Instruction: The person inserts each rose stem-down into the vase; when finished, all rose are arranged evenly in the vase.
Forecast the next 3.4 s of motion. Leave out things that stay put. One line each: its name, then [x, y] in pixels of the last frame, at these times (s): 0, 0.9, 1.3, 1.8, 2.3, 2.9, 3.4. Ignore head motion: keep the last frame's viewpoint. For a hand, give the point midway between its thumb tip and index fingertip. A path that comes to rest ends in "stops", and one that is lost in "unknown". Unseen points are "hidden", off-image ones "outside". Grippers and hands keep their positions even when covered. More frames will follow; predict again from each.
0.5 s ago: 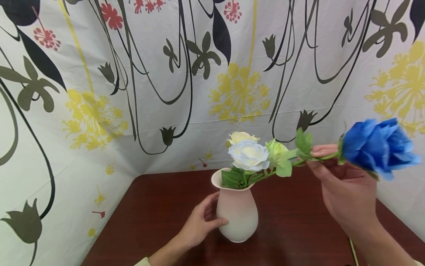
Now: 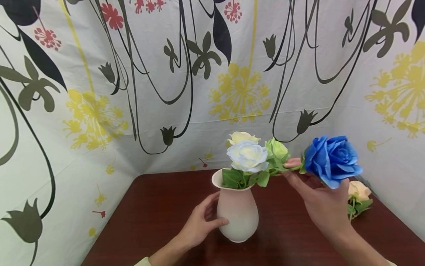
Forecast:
blue rose: [329, 160] [289, 162] [279, 168] [288, 156] [263, 171] [259, 163] [253, 169]
right hand: [294, 164] [271, 172] [271, 175] [272, 166] [256, 178] [254, 172] [260, 178]

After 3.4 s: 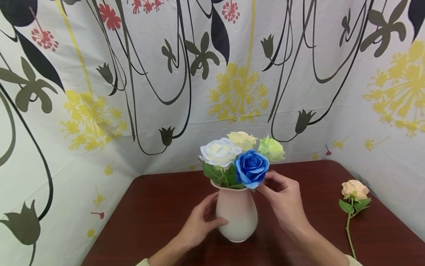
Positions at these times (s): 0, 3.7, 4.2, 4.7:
peach rose: [355, 193] [350, 149] [355, 135] [387, 119]
right hand: [259, 178] [347, 172] [345, 159] [352, 141]

